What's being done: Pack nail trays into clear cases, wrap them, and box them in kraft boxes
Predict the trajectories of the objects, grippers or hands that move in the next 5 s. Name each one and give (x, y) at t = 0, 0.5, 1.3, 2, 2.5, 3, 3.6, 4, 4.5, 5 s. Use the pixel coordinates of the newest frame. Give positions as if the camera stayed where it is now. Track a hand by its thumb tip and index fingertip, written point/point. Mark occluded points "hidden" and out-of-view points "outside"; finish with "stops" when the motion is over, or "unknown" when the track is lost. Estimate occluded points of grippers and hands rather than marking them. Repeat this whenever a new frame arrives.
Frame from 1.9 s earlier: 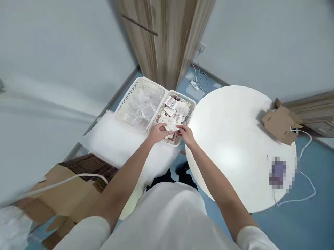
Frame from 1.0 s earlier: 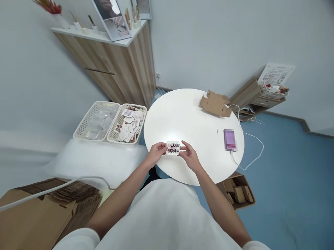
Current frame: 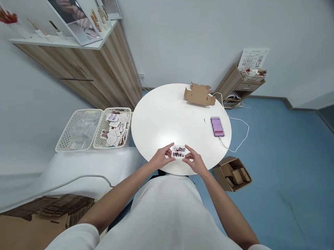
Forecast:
white tray of dark press-on nails: (178, 151) (184, 149) (159, 141) (148, 141) (145, 137) (143, 133) stops
left hand: (175, 159)/(175, 143) (179, 149)/(179, 148) (157, 147)/(153, 138) (143, 147)/(143, 139) (141, 146)/(141, 138) (138, 142)/(138, 134) (138, 141)/(138, 134) (138, 143)/(138, 137) (141, 151)/(141, 146) (139, 166)/(138, 161)
right hand: (184, 160)/(186, 145) (189, 156)/(191, 143) (165, 144)/(164, 135) (152, 146)/(153, 137) (146, 145)/(150, 136) (145, 141)/(148, 132) (144, 143)/(148, 133) (148, 149)/(154, 140) (156, 160)/(156, 153) (161, 163)/(158, 159)

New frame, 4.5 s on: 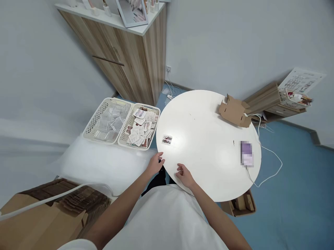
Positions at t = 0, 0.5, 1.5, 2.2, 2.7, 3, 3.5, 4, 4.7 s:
clear hinged plastic case: hidden hidden hidden (116, 124) (108, 127) (113, 159) (152, 193) (191, 186) (217, 171)
left hand: (164, 160)/(163, 153) (162, 178)/(159, 171) (110, 160)/(109, 154) (117, 131)/(114, 126) (108, 136)/(101, 129) (108, 166)/(106, 161) (144, 200)/(143, 183) (186, 191)/(181, 178) (219, 174)/(215, 168)
right hand: (177, 174)/(177, 165) (181, 179)/(178, 172) (128, 149)/(128, 144) (121, 126)/(119, 120) (115, 126)/(114, 119) (120, 158)/(120, 146) (156, 208)/(160, 181) (201, 197)/(199, 183) (217, 180)/(218, 174)

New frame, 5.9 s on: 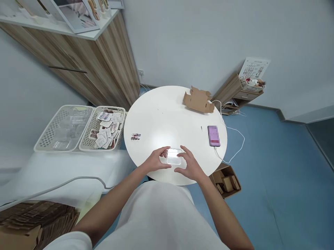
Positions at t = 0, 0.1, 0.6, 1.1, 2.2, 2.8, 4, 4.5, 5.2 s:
clear hinged plastic case: (174, 156) (173, 158) (175, 157) (177, 158) (178, 154) (179, 154) (176, 149) stops
left hand: (170, 166)/(171, 147) (170, 167)/(171, 149) (172, 168)/(172, 149) (175, 169)/(174, 151) (171, 158)/(171, 151) (171, 164)/(172, 157) (169, 159)/(169, 152) (170, 163)/(171, 154) (130, 141)/(132, 133)
right hand: (176, 171)/(178, 156) (176, 171)/(175, 158) (178, 169)/(178, 157) (180, 170)/(180, 158) (180, 165)/(182, 154) (186, 143)/(181, 144) (181, 162)/(183, 150) (180, 161)/(181, 152) (141, 145)/(143, 136)

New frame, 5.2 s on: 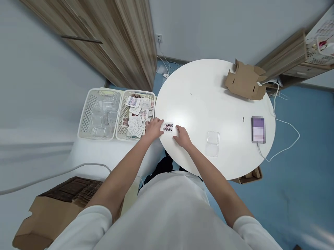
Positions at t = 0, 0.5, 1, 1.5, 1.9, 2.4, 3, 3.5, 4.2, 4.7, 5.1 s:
white tray of dark press-on nails: (168, 127) (169, 127) (170, 128) (179, 133) (209, 150) (212, 149) (211, 148) (213, 151) (227, 165) (230, 169) (231, 169)
clear hinged plastic case: (212, 144) (212, 144) (212, 144) (212, 144) (212, 144) (212, 144) (213, 143) (215, 147) (230, 160) (235, 163) (235, 166)
left hand: (163, 131)/(164, 122) (164, 131)/(166, 122) (163, 131)/(167, 123) (174, 138)/(175, 126) (204, 154)/(206, 142) (207, 154)/(209, 144) (207, 157)/(205, 142) (211, 155)/(208, 149) (223, 166)/(219, 158) (225, 170)/(220, 161) (225, 169)/(220, 159)
right hand: (175, 136)/(176, 126) (172, 132)/(173, 123) (173, 135)/(174, 124) (183, 140)/(184, 127) (212, 156)/(213, 143) (215, 156)/(215, 145) (218, 157)/(219, 144) (220, 157)/(218, 146) (241, 161)/(234, 154) (246, 165)/(241, 157) (257, 167)/(243, 160)

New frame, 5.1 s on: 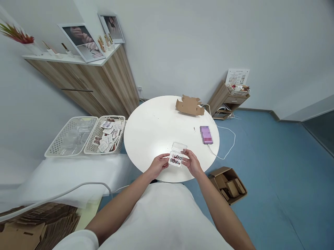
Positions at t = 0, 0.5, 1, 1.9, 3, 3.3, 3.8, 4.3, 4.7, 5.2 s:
white tray of dark press-on nails: (176, 160) (178, 158) (179, 156) (169, 155) (136, 142) (135, 142) (135, 138) stops
clear hinged plastic case: (177, 155) (178, 157) (179, 155) (169, 154) (135, 141) (135, 141) (135, 137) stops
left hand: (169, 158)/(170, 155) (172, 159)/(172, 156) (175, 160)/(172, 155) (168, 166)/(160, 149) (132, 147)/(132, 138) (132, 149)/(130, 142) (132, 146)/(131, 139) (132, 147)/(130, 139) (133, 149)/(129, 139) (130, 166)/(128, 160)
right hand: (190, 151)/(184, 150) (187, 154)/(184, 151) (185, 159)/(183, 157) (175, 157)/(175, 154) (138, 147)/(141, 137) (138, 148)/(143, 139) (137, 143)/(142, 137) (135, 145)/(142, 137) (135, 147)/(142, 137) (146, 153)/(149, 144)

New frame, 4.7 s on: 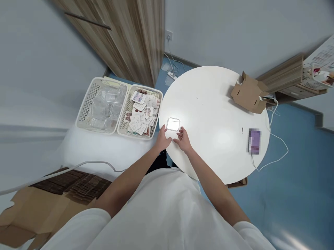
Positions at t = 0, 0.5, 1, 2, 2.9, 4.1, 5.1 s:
white foam wrapping sheet: hidden (116, 157) (116, 157) (94, 154) (90, 159) (210, 174) (211, 152)
left hand: (170, 138)/(165, 125) (169, 160)/(165, 151) (145, 183)/(140, 175) (127, 170)/(117, 158) (129, 172)/(123, 161) (197, 169)/(199, 166) (195, 154)/(190, 144)
right hand: (174, 139)/(181, 126) (184, 147)/(187, 136) (164, 166)/(160, 160) (121, 158)/(124, 146) (116, 161)/(117, 155) (232, 171)/(216, 167) (221, 162)/(223, 153)

